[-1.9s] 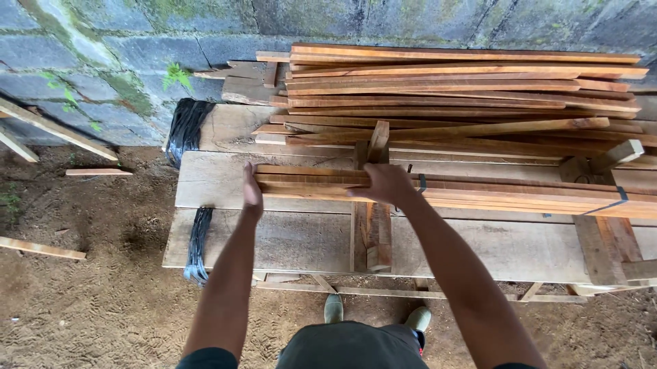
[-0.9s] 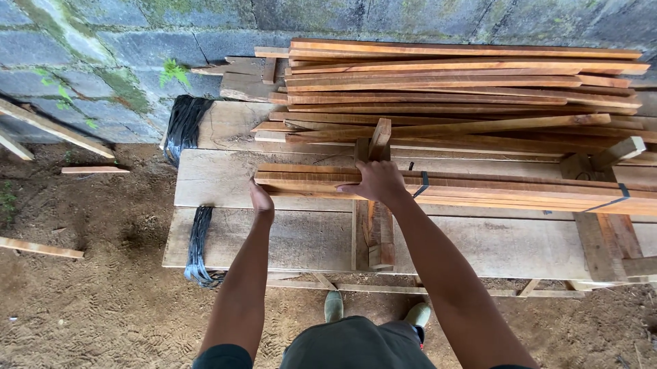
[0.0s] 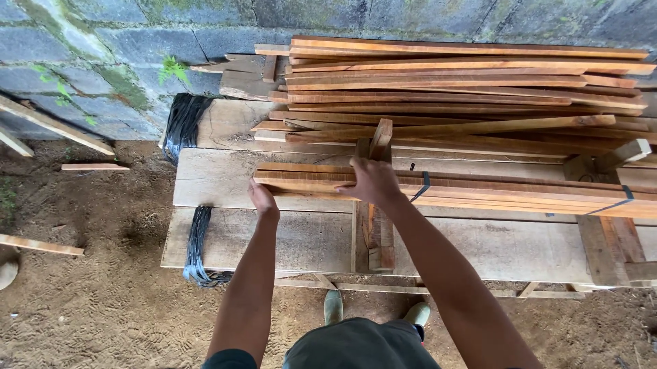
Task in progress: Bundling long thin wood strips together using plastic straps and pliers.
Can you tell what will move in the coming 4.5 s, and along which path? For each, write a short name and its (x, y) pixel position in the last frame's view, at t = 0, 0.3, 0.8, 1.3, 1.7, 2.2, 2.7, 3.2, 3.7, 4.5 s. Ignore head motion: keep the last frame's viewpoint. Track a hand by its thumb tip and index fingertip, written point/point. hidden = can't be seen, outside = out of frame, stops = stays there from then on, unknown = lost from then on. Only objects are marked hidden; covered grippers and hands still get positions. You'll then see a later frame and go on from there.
left hand: (254, 173)/(261, 171) (248, 171)/(254, 170) (236, 171)/(254, 162) (246, 164)/(253, 164) (267, 158)/(266, 153) (410, 183)/(391, 175) (450, 204)/(459, 176) (452, 204)/(454, 179) (452, 199)/(474, 163) (450, 201)/(449, 179)
right hand: (335, 190)/(356, 165) (321, 191)/(337, 166) (321, 191)/(337, 168) (336, 192)/(355, 172) (339, 194)/(356, 169) (434, 202)/(447, 183) (544, 210)/(555, 187) (542, 206)/(554, 184) stops

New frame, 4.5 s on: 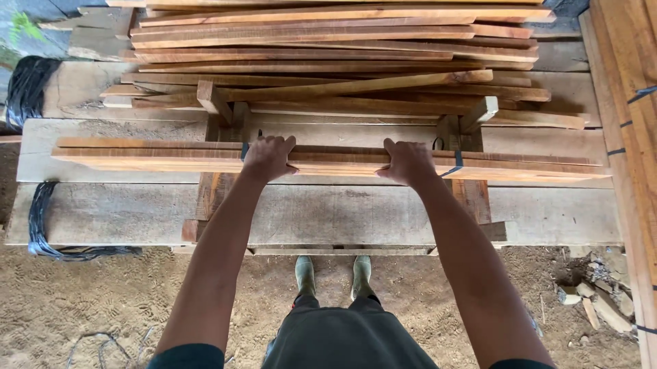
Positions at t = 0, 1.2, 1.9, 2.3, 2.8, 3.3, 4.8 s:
left hand: (291, 172)/(286, 148) (304, 174)/(295, 140) (350, 164)/(348, 140) (341, 161)/(346, 139) (292, 153)/(291, 136) (290, 152)/(292, 136) (284, 189)/(304, 159)
right hand: (379, 174)/(390, 154) (379, 166)/(395, 140) (352, 159)/(357, 140) (361, 161)/(363, 140) (396, 161)/(405, 140) (402, 156)/(406, 142) (413, 186)/(403, 161)

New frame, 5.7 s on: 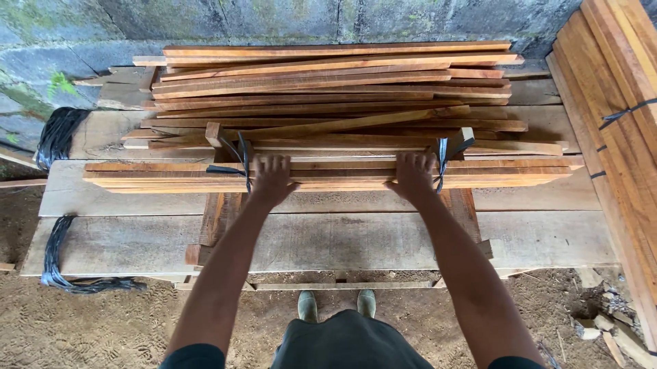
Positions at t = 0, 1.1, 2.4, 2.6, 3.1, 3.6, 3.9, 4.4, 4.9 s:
strapped bundle of wood strips: (341, 175) (340, 173) (336, 196) (336, 203) (334, 193) (334, 190) stops
left hand: (295, 188)/(293, 159) (286, 187)/(281, 165) (281, 205)/(279, 182) (282, 215)/(281, 185) (289, 198)/(284, 169) (312, 196)/(301, 173) (333, 198)/(331, 178) (307, 198)/(309, 181) (307, 196)/(308, 178)
right hand: (386, 187)/(390, 156) (396, 185)/(406, 165) (396, 210)/(403, 188) (396, 216)/(404, 194) (390, 200)/(399, 171) (365, 196)/(379, 173) (341, 203)/(341, 180) (384, 192)/(388, 174) (383, 190)/(387, 172)

